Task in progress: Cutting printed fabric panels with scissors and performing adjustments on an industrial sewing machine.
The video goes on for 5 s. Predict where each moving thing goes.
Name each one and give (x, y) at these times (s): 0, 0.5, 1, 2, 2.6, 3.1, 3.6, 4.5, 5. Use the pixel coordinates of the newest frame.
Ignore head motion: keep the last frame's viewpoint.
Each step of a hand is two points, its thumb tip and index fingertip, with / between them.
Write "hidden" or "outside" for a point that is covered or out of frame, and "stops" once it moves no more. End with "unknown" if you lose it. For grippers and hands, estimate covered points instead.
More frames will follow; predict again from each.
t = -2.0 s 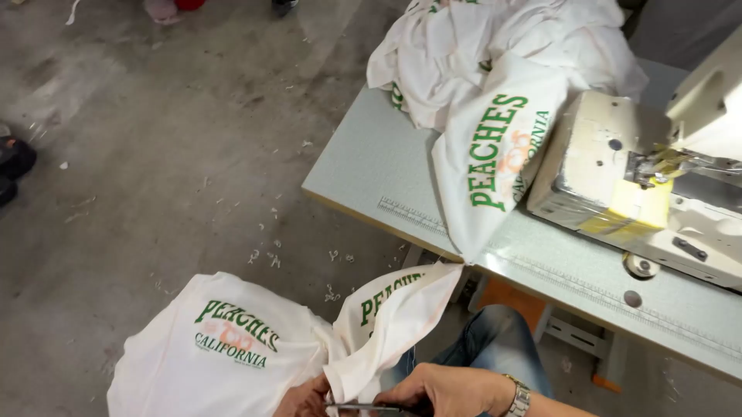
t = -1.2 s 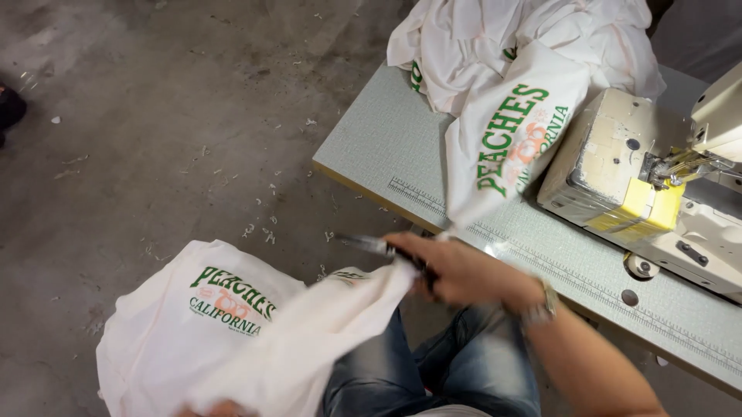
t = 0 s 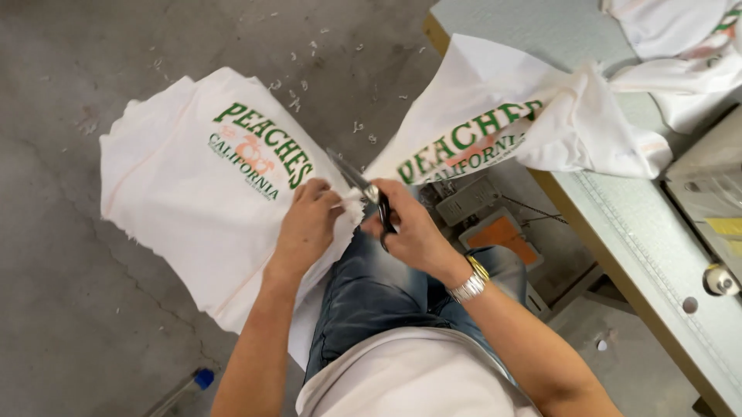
black metal scissors: (371, 193) (351, 230) (464, 257) (547, 69) (433, 128) (547, 48) (557, 72) (264, 322) (400, 227)
white printed fabric panel: (226, 185) (235, 182) (305, 187) (305, 187) (305, 187) (305, 187) (305, 187) hidden hidden
white printed fabric panel: (510, 127) (522, 125) (522, 125) (447, 227) (341, 188) (339, 194) (321, 158) (230, 178) (230, 178)
left hand: (343, 211)/(341, 204) (326, 213)/(331, 218) (419, 136)/(421, 120) (424, 210)/(424, 189) (410, 204)/(357, 170) (283, 165)/(276, 153) (186, 161)/(202, 150) (129, 270)/(146, 255) (363, 179)/(353, 174)
right hand: (368, 227)/(370, 193) (337, 259)/(334, 227) (436, 268)/(445, 221) (491, 118)/(496, 113) (396, 161)/(389, 147) (485, 72)/(483, 53) (486, 85)/(483, 48) (284, 343)/(259, 305) (406, 238)/(386, 230)

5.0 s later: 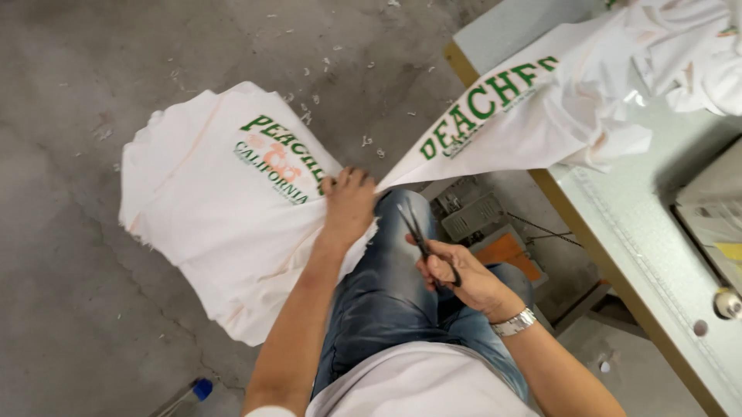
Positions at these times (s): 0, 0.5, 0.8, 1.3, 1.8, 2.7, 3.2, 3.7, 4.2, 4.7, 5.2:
black metal scissors: (422, 243) (390, 228) (392, 221) (425, 228) (601, 117) (638, 87) (613, 121) (567, 137) (526, 270) (436, 289) (502, 263)
white printed fabric panel: (533, 110) (533, 110) (533, 110) (533, 110) (538, 112) (521, 168) (502, 188) (496, 198) (489, 183) (478, 186) (503, 187)
left hand: (382, 195)/(372, 190) (369, 209)/(369, 209) (360, 213)/(361, 211) (351, 214)/(347, 211) (531, 191)/(542, 163) (490, 212)/(485, 185) (444, 224)/(447, 213) (474, 240)/(456, 220) (395, 258)/(401, 254) (394, 274)/(363, 253) (441, 261)/(442, 251)
right hand: (428, 253)/(406, 245) (372, 241)/(370, 213) (385, 253)/(367, 217) (430, 275)/(411, 211) (600, 168)/(605, 139) (576, 156)/(574, 148) (571, 177)/(558, 160) (533, 193)/(516, 175) (507, 310)/(495, 230) (461, 352)/(414, 288) (492, 313)/(484, 259)

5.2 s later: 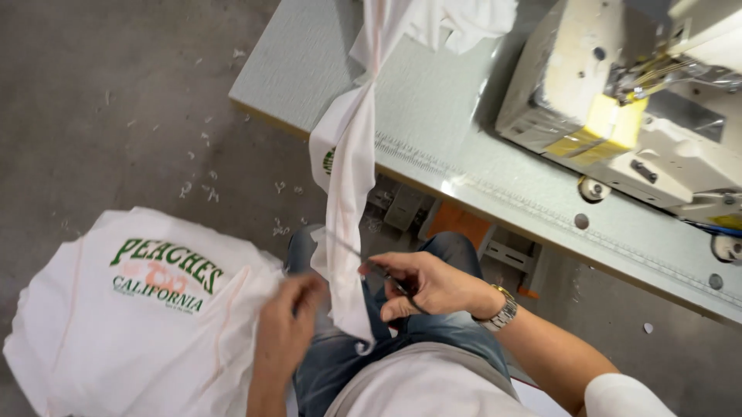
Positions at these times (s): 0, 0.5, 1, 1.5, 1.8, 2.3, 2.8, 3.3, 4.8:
black metal scissors: (373, 266) (415, 195) (448, 196) (461, 208) (449, 208) (436, 250) (391, 246) (533, 234) (620, 223)
white printed fabric panel: (345, 197) (356, 145) (380, 220) (386, 234) (385, 241) (366, 253) (366, 263) (410, 284) (473, 207)
white printed fabric panel: (386, 25) outside (441, 39) (404, 72) (395, 84) (380, 95) (376, 82) stops
left hand: (325, 292)/(322, 282) (374, 118)/(362, 126) (398, 189)/(385, 184) (395, 211)/(391, 196) (396, 218)/(392, 203) (368, 234)/(362, 231) (367, 250)/(358, 247) (444, 276)/(435, 278) (502, 212)/(511, 202)
right hand: (380, 318)/(360, 269) (392, 233)/(402, 205) (412, 217)/(429, 201) (441, 224)/(453, 215) (432, 227)/(442, 218) (452, 284)/(417, 238) (425, 286)/(383, 248) (542, 295)/(559, 251) (548, 200)/(546, 193)

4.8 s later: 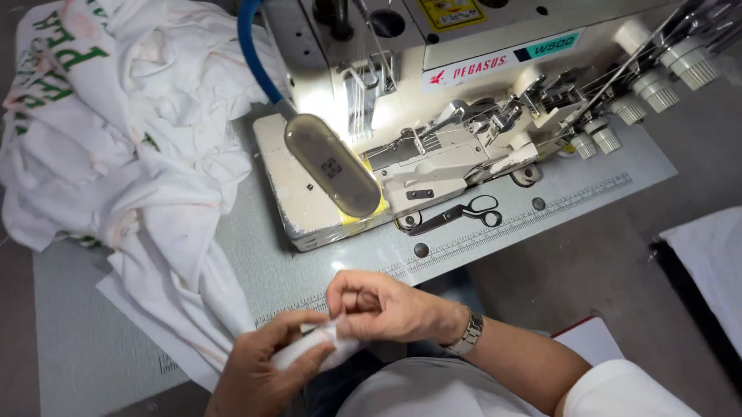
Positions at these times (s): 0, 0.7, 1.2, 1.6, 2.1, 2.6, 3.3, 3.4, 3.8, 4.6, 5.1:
white printed fabric panel: (315, 345) (359, 377) (338, 375) (349, 258) (355, 242) (354, 247) (362, 243) (371, 239) (374, 244) (374, 242) (383, 230)
left hand: (329, 346)/(331, 327) (334, 362)/(329, 310) (326, 353)/(324, 351) (324, 194)/(324, 202) (311, 174)/(303, 201) (309, 169)/(301, 183) (310, 161)/(299, 158) (324, 160)/(318, 144) (357, 201)/(355, 180) (357, 207)/(361, 183) (368, 217)/(367, 184)
right hand: (340, 329)/(339, 316) (366, 333)/(354, 342) (342, 359)/(365, 353) (365, 201)/(379, 201) (380, 190)/(377, 172) (376, 180)/(374, 164) (374, 178)/(373, 162) (377, 177)/(375, 164) (382, 178)/(376, 162) (381, 179)/(377, 162) (394, 191)/(398, 174)

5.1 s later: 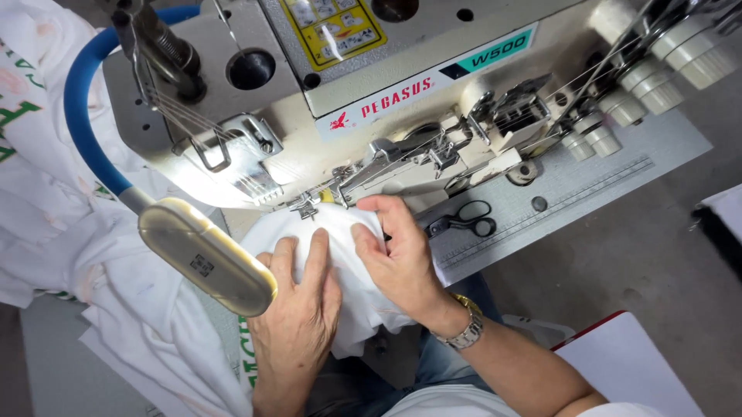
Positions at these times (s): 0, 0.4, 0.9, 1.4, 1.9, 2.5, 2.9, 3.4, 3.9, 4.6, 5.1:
white printed fabric panel: (345, 278) (344, 275) (345, 277) (346, 276) (347, 279) (351, 280) (351, 280) (349, 280) (322, 288) (265, 290) (276, 304)
left hand: (327, 266)/(320, 231) (331, 270)/(320, 233) (331, 270)/(320, 235) (330, 270)/(320, 233) (330, 269)/(318, 232) (334, 269)/(321, 233) (332, 267)/(319, 232) (332, 269)/(313, 232) (279, 209)/(268, 230) (194, 248)/(185, 256) unknown
right hand: (356, 230)/(360, 209) (362, 217)/(365, 202) (362, 209)/(365, 196) (362, 212)/(364, 193) (361, 209)/(361, 195) (358, 205)/(360, 193) (358, 206)/(359, 192) (355, 205)/(358, 198) (342, 264)/(357, 231) (282, 261)/(266, 260) (386, 289)/(364, 283)

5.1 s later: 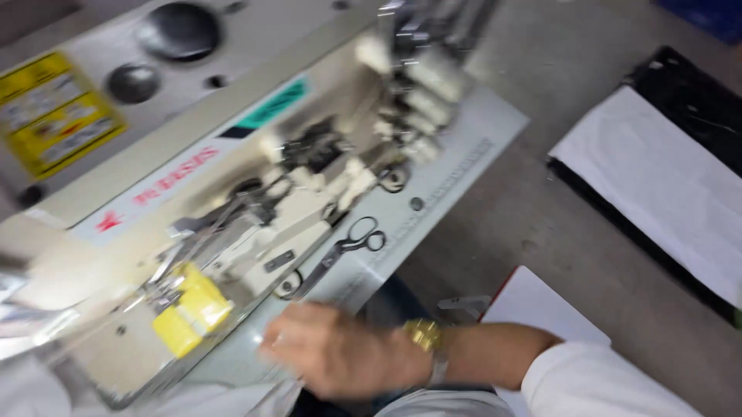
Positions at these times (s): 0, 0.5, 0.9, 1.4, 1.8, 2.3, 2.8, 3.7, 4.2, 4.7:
black metal scissors: (336, 251) (352, 257) (282, 399) (189, 395) (282, 397) outside outside outside outside outside
white printed fabric panel: (181, 408) (199, 416) outside outside outside outside outside outside outside outside
right hand: (285, 353)/(261, 355) (367, 258)/(355, 261) outside/(268, 391) outside/(153, 404) outside/(257, 391) outside outside outside outside outside

